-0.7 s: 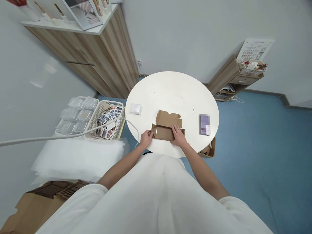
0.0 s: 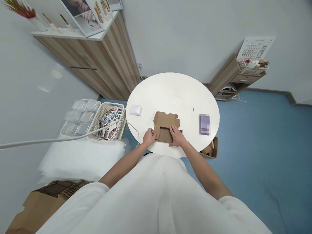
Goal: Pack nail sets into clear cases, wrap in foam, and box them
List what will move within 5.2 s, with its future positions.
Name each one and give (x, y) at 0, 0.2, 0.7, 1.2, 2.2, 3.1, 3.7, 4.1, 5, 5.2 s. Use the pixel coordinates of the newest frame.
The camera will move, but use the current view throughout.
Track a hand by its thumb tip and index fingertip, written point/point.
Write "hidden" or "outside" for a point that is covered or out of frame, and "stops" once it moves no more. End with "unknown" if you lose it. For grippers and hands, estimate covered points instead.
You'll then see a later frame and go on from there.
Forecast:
brown cardboard mailer box: (166, 127) (166, 127) (166, 127) (170, 126) (170, 127) (174, 123) (178, 118) stops
white foam-wrapped packet: (136, 110) (136, 110) (136, 110) (136, 110) (136, 110) (136, 110) (136, 110) (136, 110) (138, 113) (142, 117)
left hand: (155, 134)/(154, 132) (155, 134)/(154, 132) (155, 136)/(154, 133) (166, 145)/(163, 125) (167, 144)/(163, 126) (166, 136)/(165, 132) (169, 133)/(167, 128) (149, 128)/(146, 124) (135, 116)/(135, 114) (138, 120)/(138, 118)

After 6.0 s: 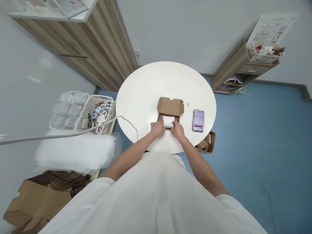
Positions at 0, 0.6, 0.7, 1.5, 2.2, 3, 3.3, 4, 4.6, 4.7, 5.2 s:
brown cardboard mailer box: (170, 112) (169, 113) (169, 113) (154, 118) (156, 118) (158, 114) (157, 121) (158, 124) (156, 128) (155, 128) (155, 124)
white foam-wrapped packet: (168, 122) (168, 122) (168, 122) (147, 128) (142, 121) (142, 121) (142, 121) hidden hidden hidden hidden
left hand: (165, 127)/(165, 126) (162, 127)/(157, 118) (163, 126)/(156, 118) (148, 129)/(143, 124) unknown
right hand: (172, 128)/(171, 124) (178, 125)/(179, 120) (178, 127)/(178, 122) (159, 137)/(162, 129) (177, 115)/(172, 118) (174, 107)/(168, 108) (177, 115)/(167, 115) (160, 134)/(164, 127) (160, 144)/(164, 131) (160, 144)/(164, 131) (165, 124)/(164, 122)

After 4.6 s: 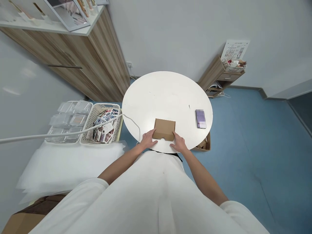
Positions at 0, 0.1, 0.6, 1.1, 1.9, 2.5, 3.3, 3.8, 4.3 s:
brown cardboard mailer box: (164, 129) (164, 130) (165, 125) (165, 126) (165, 126) (164, 128) (170, 133) (182, 135) (222, 142)
left hand: (157, 141)/(156, 129) (157, 141)/(157, 128) (156, 125)/(156, 120) (156, 124)/(157, 119) (157, 124)/(156, 122) (157, 126)/(156, 124) (167, 137)/(159, 129) (179, 140)/(173, 129) (224, 146)/(219, 135)
right hand: (171, 144)/(173, 132) (171, 144)/(173, 131) (176, 124)/(173, 122) (176, 125)/(173, 124) (174, 128)/(173, 124) (175, 128)/(173, 126) (177, 136)/(180, 132) (190, 141)/(193, 133) (230, 149)/(231, 145)

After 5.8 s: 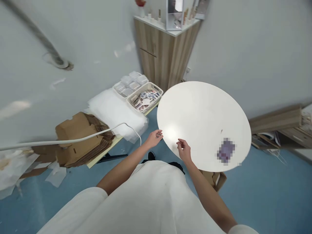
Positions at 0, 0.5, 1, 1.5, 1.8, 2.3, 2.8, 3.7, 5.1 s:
card of pink press-on nails: hidden hidden hidden hidden (134, 104) (133, 101) (135, 104) (168, 120) (164, 109)
left hand: (162, 137)/(162, 132) (135, 127)/(134, 123) (134, 108)/(133, 105) (134, 106)/(135, 103) (134, 107)/(136, 103) (132, 104)/(132, 102) (133, 106)/(133, 107) (166, 119)/(165, 120) (159, 114)/(163, 109)
right hand: (179, 144)/(178, 140) (148, 122)/(150, 117) (141, 105)/(142, 103) (135, 103)/(136, 102) (134, 104)/(135, 103) (136, 100)/(137, 101) (139, 104)/(143, 101) (171, 123)/(172, 120) (165, 115)/(166, 113)

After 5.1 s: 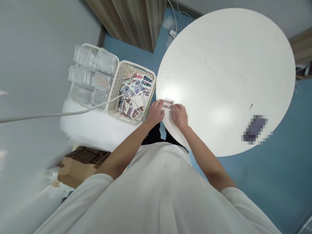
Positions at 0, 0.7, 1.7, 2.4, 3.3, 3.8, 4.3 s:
left hand: (163, 111)/(165, 101) (160, 112)/(164, 101) (161, 115)/(165, 110) (161, 112)/(164, 105) (158, 127)/(156, 119) (116, 146)/(113, 139) (102, 133)/(98, 126)
right hand: (172, 111)/(171, 105) (171, 113)/(173, 105) (169, 117)/(169, 112) (169, 113)/(170, 106) (169, 133)/(165, 128) (137, 140)/(134, 136) (117, 125)/(116, 120)

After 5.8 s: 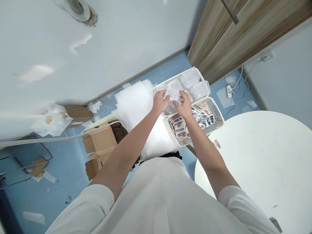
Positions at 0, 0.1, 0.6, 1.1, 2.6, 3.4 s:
clear plastic case: (173, 95) (172, 100) (177, 154) (214, 190) (244, 214) (246, 214)
left hand: (168, 97)/(168, 92) (166, 101)/(166, 96) (171, 159)/(172, 145) (207, 194)/(206, 182) (249, 214)/(242, 204) (232, 218)/(249, 202)
right hand: (172, 100)/(178, 90) (173, 106)/(178, 95) (184, 161)/(191, 149) (220, 204)/(223, 192) (251, 230)/(247, 216) (251, 229)/(250, 220)

